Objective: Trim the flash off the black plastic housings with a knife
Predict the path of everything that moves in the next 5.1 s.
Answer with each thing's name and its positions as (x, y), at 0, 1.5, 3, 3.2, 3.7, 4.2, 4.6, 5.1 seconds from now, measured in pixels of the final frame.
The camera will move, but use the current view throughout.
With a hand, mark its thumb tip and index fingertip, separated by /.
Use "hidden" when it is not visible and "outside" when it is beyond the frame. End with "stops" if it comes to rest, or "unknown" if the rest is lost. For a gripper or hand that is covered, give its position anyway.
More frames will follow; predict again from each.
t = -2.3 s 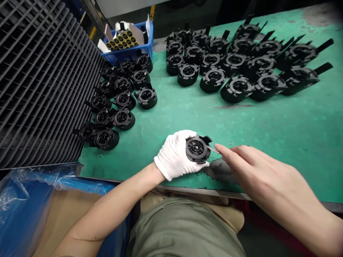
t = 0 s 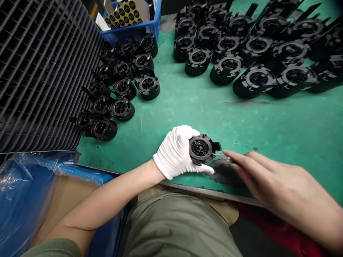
black round plastic housing: (202, 149) (203, 151) (204, 153) (205, 154) (204, 153) (203, 145) (204, 139) (204, 140)
slim metal trimming knife: (225, 158) (223, 160) (215, 161) (216, 161) (218, 163) (222, 149) (235, 147) (222, 148)
left hand: (218, 176)/(198, 141) (220, 176)/(201, 141) (219, 163)/(201, 150) (220, 163)/(201, 147) (210, 160)/(201, 140) (199, 165)/(223, 130) (196, 153)/(219, 120) (200, 155)/(216, 122)
right hand: (237, 165)/(225, 150) (231, 170)/(218, 153) (216, 171)/(213, 156) (217, 171)/(212, 156) (225, 177)/(215, 157) (239, 153)/(219, 145) (237, 153)/(224, 143) (260, 163)/(219, 138)

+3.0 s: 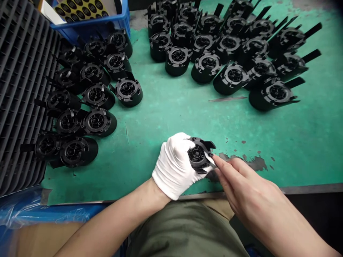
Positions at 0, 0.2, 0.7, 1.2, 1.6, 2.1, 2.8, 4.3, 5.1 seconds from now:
black round plastic housing: (199, 155) (201, 156) (200, 155) (198, 147) (197, 141) (197, 141) (197, 140) (182, 138) (183, 136)
slim metal trimming knife: (212, 162) (213, 163) (216, 163) (216, 148) (227, 144) (216, 147) (214, 146) (233, 140) (217, 117)
left hand: (217, 163)/(197, 153) (217, 163)/(197, 150) (208, 162)/(196, 143) (197, 168)/(216, 130) (192, 156)/(209, 120) (196, 156)/(206, 121) (195, 155)/(206, 120) (184, 157)/(168, 113) (198, 157)/(178, 116)
right hand: (216, 173)/(209, 156) (217, 173)/(209, 156) (225, 177)/(212, 158) (233, 150)/(212, 143) (231, 149)/(217, 141) (251, 156)/(213, 139) (248, 151)/(207, 141) (231, 146)/(224, 134) (220, 121)/(208, 115)

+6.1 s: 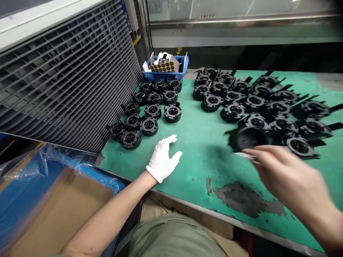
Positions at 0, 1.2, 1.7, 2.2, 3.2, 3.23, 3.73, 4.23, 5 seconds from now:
black round plastic housing: (248, 140) (186, 164) (186, 164) (186, 164) (187, 171) stops
slim metal trimming knife: (248, 156) (219, 165) (220, 158) (216, 169) (210, 186) (209, 185) (200, 176) (198, 175) (203, 172)
left hand: (178, 152)/(174, 136) (194, 189)/(183, 148) (194, 187)/(182, 148) (194, 185)/(183, 148) (198, 197)/(186, 157) (199, 197)/(185, 158) (201, 195)/(189, 161) (202, 196)/(188, 162) (199, 195)/(173, 165)
right hand: (256, 159)/(252, 162) (213, 166)/(207, 161) (216, 163)/(211, 154) (211, 171)/(206, 163) (215, 197)/(205, 177) (215, 197)/(205, 177) (219, 199)/(200, 169) (226, 201)/(200, 169) (223, 181)/(204, 166)

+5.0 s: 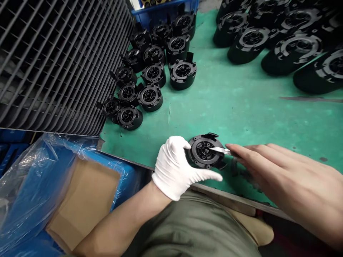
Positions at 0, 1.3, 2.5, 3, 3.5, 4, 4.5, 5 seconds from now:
slim metal trimming knife: (226, 151) (224, 153) hidden (228, 149) (225, 151) (224, 150) (246, 151) (227, 144)
left hand: (220, 178)/(185, 145) (210, 167)/(216, 140) (218, 185)/(208, 132) (214, 180)/(219, 142) (211, 183)/(218, 141) (210, 184)/(213, 139) (228, 177)/(201, 140) (231, 176)/(207, 144)
right hand: (258, 163)/(230, 145) (265, 179)/(231, 148) unknown

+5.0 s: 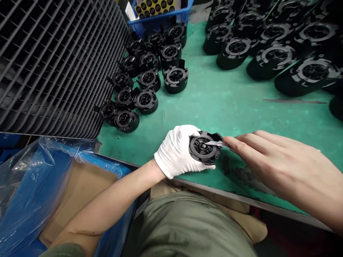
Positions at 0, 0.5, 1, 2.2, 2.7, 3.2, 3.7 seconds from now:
black round plastic housing: (205, 148) (205, 148) (204, 147) (210, 147) (213, 148) stops
slim metal trimming knife: (219, 143) (220, 147) (217, 152) (230, 152) (232, 146) (230, 150) (229, 153)
left hand: (223, 174)/(200, 144) (223, 173)/(200, 143) (223, 167)/(201, 135) (218, 170)/(204, 125) (209, 163)/(223, 135) (213, 161)/(223, 135) (218, 165)/(220, 134)
right hand: (247, 155)/(223, 140) (246, 165)/(220, 143) (259, 177)/(223, 150) (268, 170)/(237, 147) (271, 158)/(242, 142) (276, 172)/(241, 148) (274, 181)/(240, 151)

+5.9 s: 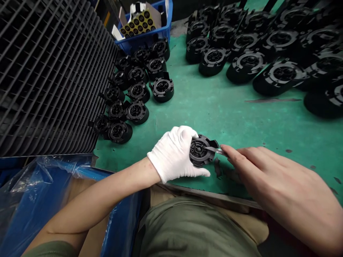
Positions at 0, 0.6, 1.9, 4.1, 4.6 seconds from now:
black round plastic housing: (201, 151) (201, 151) (191, 127) (228, 156) (226, 175)
slim metal trimming knife: hidden (214, 149) (259, 145) hidden hidden
left hand: (207, 174)/(195, 138) (208, 167)/(199, 144) (210, 149)/(189, 103) (282, 210)/(228, 127) (256, 205)/(223, 152)

